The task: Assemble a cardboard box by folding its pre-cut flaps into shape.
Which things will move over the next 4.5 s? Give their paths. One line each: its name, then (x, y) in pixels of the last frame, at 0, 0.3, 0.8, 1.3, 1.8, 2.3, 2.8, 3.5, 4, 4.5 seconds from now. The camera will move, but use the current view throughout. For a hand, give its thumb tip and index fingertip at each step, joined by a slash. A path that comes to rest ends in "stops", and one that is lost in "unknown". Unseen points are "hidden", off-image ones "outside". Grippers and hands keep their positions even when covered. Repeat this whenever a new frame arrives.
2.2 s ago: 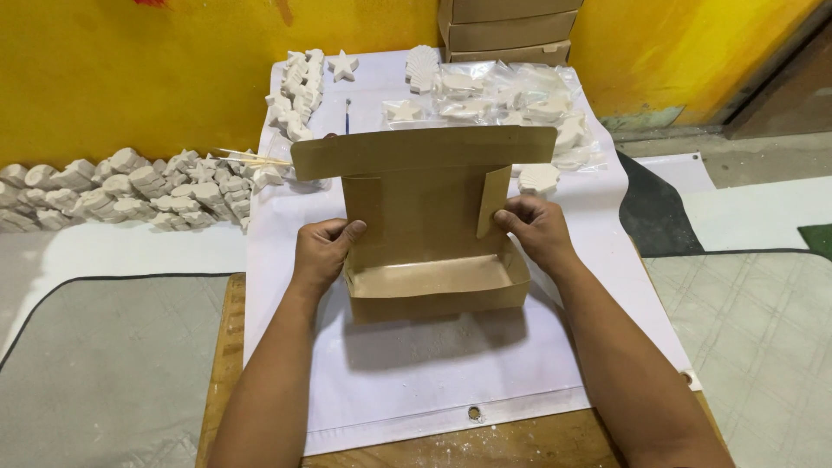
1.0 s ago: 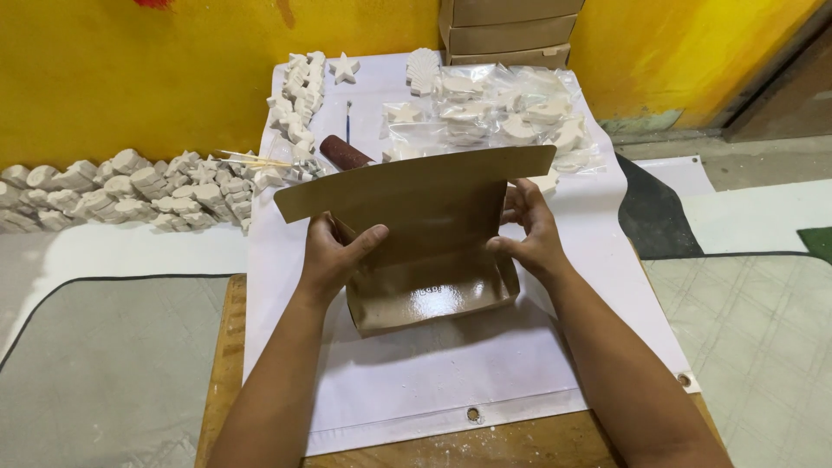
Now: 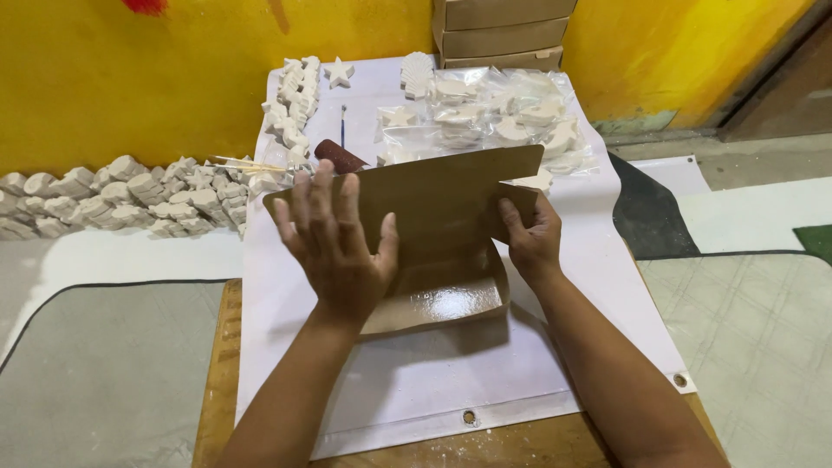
brown cardboard box: (421, 244) (415, 248) (412, 250) (405, 250) (415, 252) (426, 260) (418, 258) (425, 256) (428, 264) (431, 267)
left hand: (387, 210)/(350, 176) (494, 202)/(509, 155) (495, 186)/(507, 186) (497, 228)/(495, 211) (416, 180)/(422, 174) (442, 198)/(461, 188) (413, 209)/(420, 203) (450, 200)/(437, 221) (453, 238)/(425, 222) (453, 275)/(432, 226)
right hand: (505, 199)/(505, 200) (501, 204)/(500, 200) (513, 200)/(507, 208) (497, 216)/(494, 207) (512, 206)/(505, 208) (490, 191)/(529, 161) (469, 176)/(467, 177) (478, 181)/(477, 184) (464, 210)/(464, 200) (459, 228)/(458, 214)

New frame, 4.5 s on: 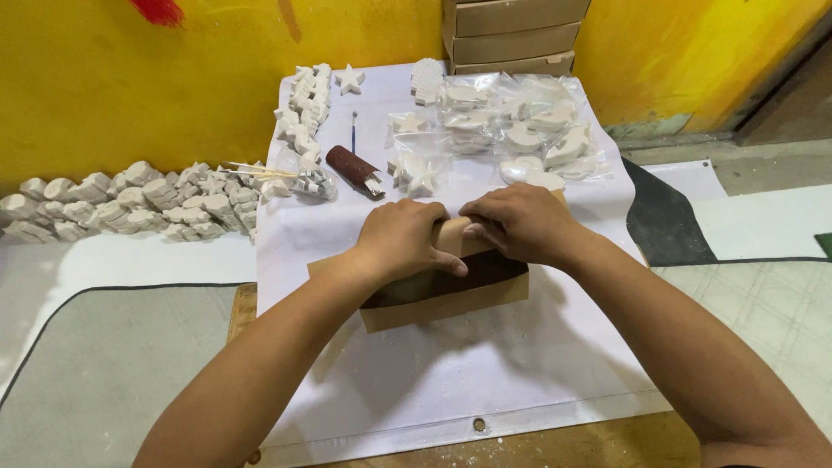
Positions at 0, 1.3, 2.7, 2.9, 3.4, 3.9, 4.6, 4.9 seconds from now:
brown cardboard box: (442, 266) (459, 286) (469, 311) (469, 310) (462, 305) (463, 325) stops
left hand: (464, 274)/(443, 226) (382, 259)/(362, 201) (377, 253)/(394, 227) (374, 253)/(393, 228) (383, 262)/(371, 228) (399, 268)/(407, 269) (409, 290)/(407, 290) (410, 297)/(409, 291)
right hand: (469, 228)/(469, 215) (516, 213)/(507, 224) (461, 228)/(460, 224) (470, 229)/(475, 228) (469, 253)/(465, 253) (468, 267)/(463, 262) (498, 274)/(502, 276) (521, 279)/(517, 278)

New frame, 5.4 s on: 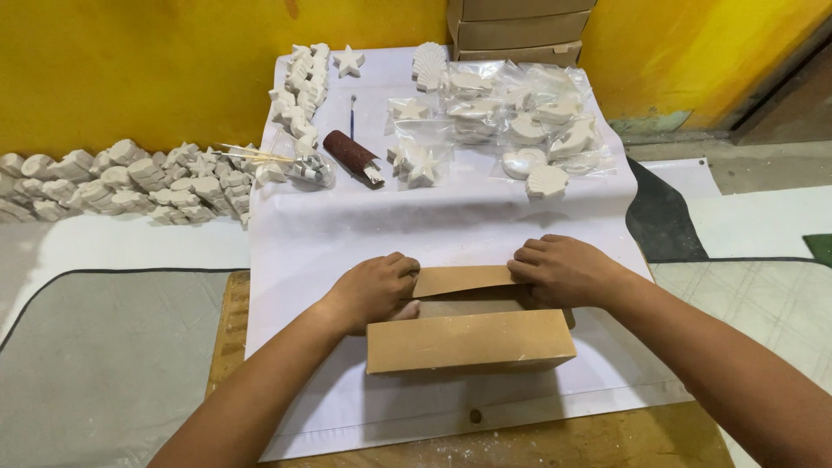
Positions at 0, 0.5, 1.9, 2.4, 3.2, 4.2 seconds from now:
brown cardboard box: (468, 316) (468, 319) (468, 317) (466, 322) (456, 327) (425, 262)
left hand: (419, 302)/(404, 287) (428, 298)/(428, 284) (393, 296)/(388, 291) (407, 299)/(399, 275) (428, 258)/(425, 263) (431, 233)/(436, 178)
right hand: (523, 288)/(524, 276) (476, 314)/(447, 279) (530, 304)/(521, 266) (489, 292)/(497, 271) (464, 255)/(468, 257) (502, 183)/(507, 156)

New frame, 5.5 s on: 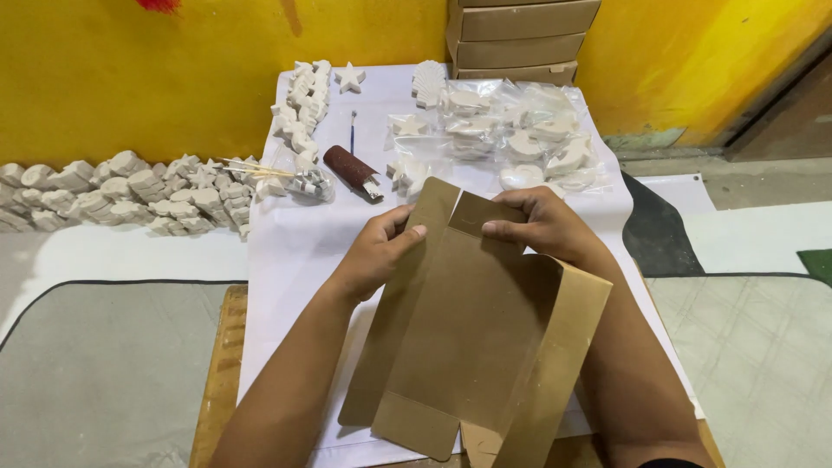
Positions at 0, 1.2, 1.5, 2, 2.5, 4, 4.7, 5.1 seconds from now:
brown cardboard box: (474, 335) (458, 349) (458, 353) (456, 362) (456, 363) stops
left hand: (432, 227)/(439, 210) (434, 242)/(433, 223) (437, 246)/(439, 232) (449, 267)/(461, 264) (453, 266)/(455, 265) (446, 287)/(447, 270) (444, 281)/(445, 278) (442, 280)/(447, 275)
right hand: (483, 233)/(477, 223) (460, 252)/(455, 249) (463, 256)/(457, 252) (467, 263)/(461, 263) (466, 252)/(464, 263) (462, 272)/(461, 278) (457, 275)/(459, 281) (460, 276)/(466, 280)

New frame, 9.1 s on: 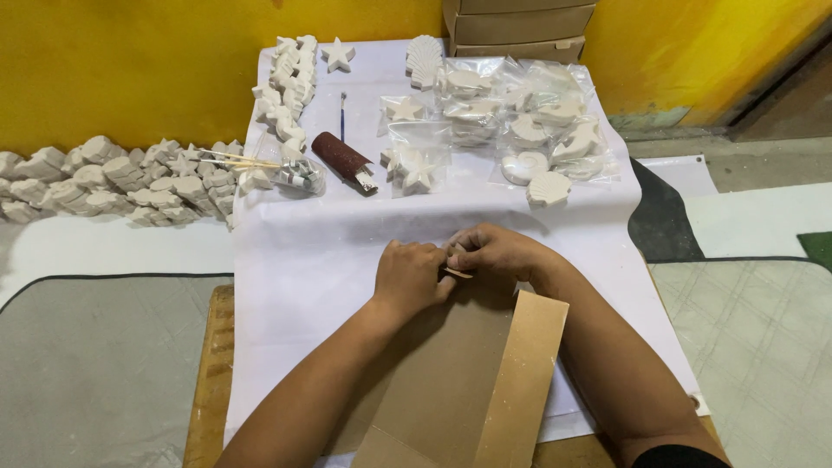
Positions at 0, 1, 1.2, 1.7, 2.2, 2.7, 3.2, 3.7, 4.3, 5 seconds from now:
left hand: (447, 277)/(439, 269) (457, 269)/(444, 276) (456, 266)/(446, 270) (448, 263)/(435, 268) (450, 266)/(445, 266) (457, 272)/(449, 269) (445, 272)/(432, 268) (438, 275)/(440, 271) (454, 280)/(442, 271) (462, 284)/(443, 274)

